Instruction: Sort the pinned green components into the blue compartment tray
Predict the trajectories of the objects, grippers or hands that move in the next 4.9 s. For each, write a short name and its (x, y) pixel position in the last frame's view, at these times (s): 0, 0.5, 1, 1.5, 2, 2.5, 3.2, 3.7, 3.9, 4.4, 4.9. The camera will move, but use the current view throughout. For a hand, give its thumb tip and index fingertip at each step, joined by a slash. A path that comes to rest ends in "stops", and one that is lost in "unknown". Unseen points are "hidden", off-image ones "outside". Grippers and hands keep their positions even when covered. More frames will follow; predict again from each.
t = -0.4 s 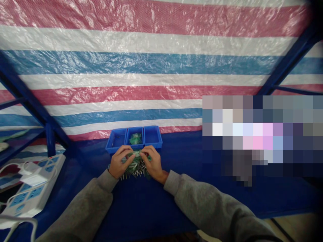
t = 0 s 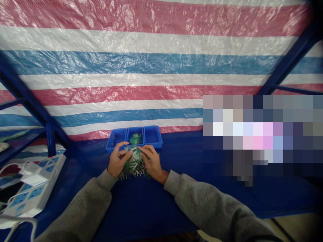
small green component packet: (135, 153) (132, 148) (135, 139) stops
left hand: (132, 153)/(129, 144) (128, 146)/(128, 143) (132, 142)/(132, 135) (138, 153)/(137, 139) (133, 154)/(136, 153) (132, 154)/(134, 153) (136, 160)/(138, 157) (136, 160)/(138, 157) (136, 160)/(138, 157) (135, 159)/(137, 157) (134, 157)/(136, 151)
right hand: (143, 154)/(138, 148) (145, 153)/(141, 149) (145, 153)/(141, 149) (145, 153)/(141, 149) (143, 152)/(140, 151) (142, 162)/(140, 159) (143, 157)/(141, 152) (144, 155)/(142, 155) (143, 156)/(142, 155) (145, 159)/(141, 154) (145, 152)/(142, 151)

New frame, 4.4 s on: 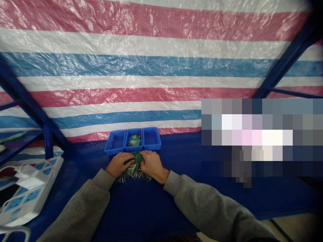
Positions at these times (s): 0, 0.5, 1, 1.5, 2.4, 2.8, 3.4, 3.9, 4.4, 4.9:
left hand: (134, 161)/(136, 159) (133, 159)/(135, 153) (134, 161)/(135, 158) (133, 158)/(133, 156) (132, 157)/(131, 149) (134, 158)/(133, 155) (133, 157)/(132, 155) (132, 157)/(132, 151) (133, 158)/(134, 156) (135, 159)/(134, 154)
right hand: (144, 161)/(140, 155) (144, 154)/(141, 153) (143, 153)/(139, 153) (139, 157)/(140, 159) (141, 157)/(137, 155) (140, 157)/(139, 157) (140, 158)/(137, 156) (141, 158)/(135, 154) (139, 158)/(138, 156) (141, 156)/(139, 156)

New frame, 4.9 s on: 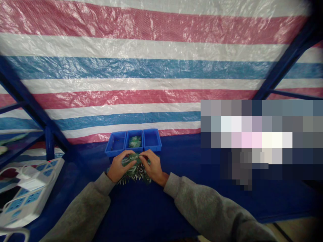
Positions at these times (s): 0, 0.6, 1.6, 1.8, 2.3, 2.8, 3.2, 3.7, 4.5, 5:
left hand: (136, 161)/(135, 155) (134, 160)/(134, 158) (134, 160)/(133, 157) (134, 161)/(134, 159) (134, 161)/(135, 159) (133, 159)/(133, 156) (132, 158)/(130, 150) (129, 155)/(134, 156) (131, 154)/(132, 149) (133, 158)/(132, 157)
right hand: (142, 158)/(139, 157) (140, 159)/(139, 160) (139, 162)/(138, 163) (139, 163)/(139, 164) (140, 161)/(139, 160) (140, 159)/(138, 160) (144, 157)/(139, 151) (142, 158)/(139, 157) stops

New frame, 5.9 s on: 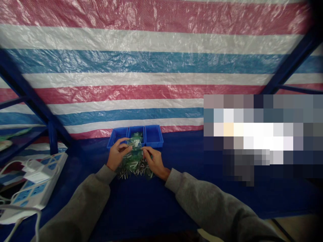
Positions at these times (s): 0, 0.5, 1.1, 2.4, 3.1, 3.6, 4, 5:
left hand: (132, 148)/(129, 140) (129, 139)/(130, 136) (137, 161)/(140, 155) (132, 153)/(133, 150) (134, 155)/(134, 154) (135, 155)/(134, 148) (136, 155)/(135, 154) (137, 157)/(137, 151)
right hand: (145, 151)/(140, 150) (146, 151)/(141, 151) (143, 156)/(141, 154) (139, 154)/(140, 156) (141, 154)/(139, 154) (142, 154)/(143, 157) stops

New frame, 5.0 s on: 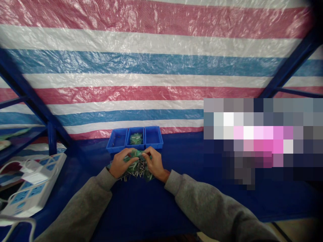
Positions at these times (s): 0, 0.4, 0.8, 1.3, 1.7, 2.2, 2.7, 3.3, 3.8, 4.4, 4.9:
left hand: (137, 159)/(137, 152) (136, 156)/(135, 157) (134, 155)/(132, 161) (132, 154)/(134, 147) (132, 153)/(130, 149) (133, 155)/(134, 151) (133, 153)/(130, 146) (135, 154)/(136, 152) (134, 153)/(133, 146) (135, 155)/(134, 149) (131, 151)/(134, 151)
right hand: (143, 153)/(144, 157) (142, 155)/(144, 160) (145, 154)/(141, 146) (144, 154)/(141, 154) (145, 154)/(141, 146) (143, 154)/(141, 153) (145, 154)/(139, 149) (144, 154)/(143, 149) (145, 154)/(140, 152) (147, 153)/(142, 149) (144, 154)/(141, 153)

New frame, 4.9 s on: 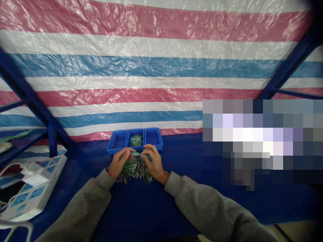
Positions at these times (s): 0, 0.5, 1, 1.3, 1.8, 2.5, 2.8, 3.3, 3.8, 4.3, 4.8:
left hand: (131, 152)/(134, 152) (134, 155)/(132, 148) (134, 157)/(135, 154) (133, 154)/(133, 151) (135, 157)/(135, 156) (130, 154)/(134, 152) (134, 155)/(133, 154) (132, 153)/(132, 146) (134, 156)/(135, 153) (133, 154)/(133, 156) (133, 153)/(131, 144)
right hand: (144, 155)/(141, 155) (147, 153)/(142, 146) (143, 156)/(141, 156) (147, 154)/(142, 148) (143, 155)/(142, 155) (144, 156)/(139, 153) (143, 156)/(142, 149) (144, 155)/(141, 153) (144, 155)/(143, 155) (145, 155)/(142, 147) (147, 154)/(141, 149)

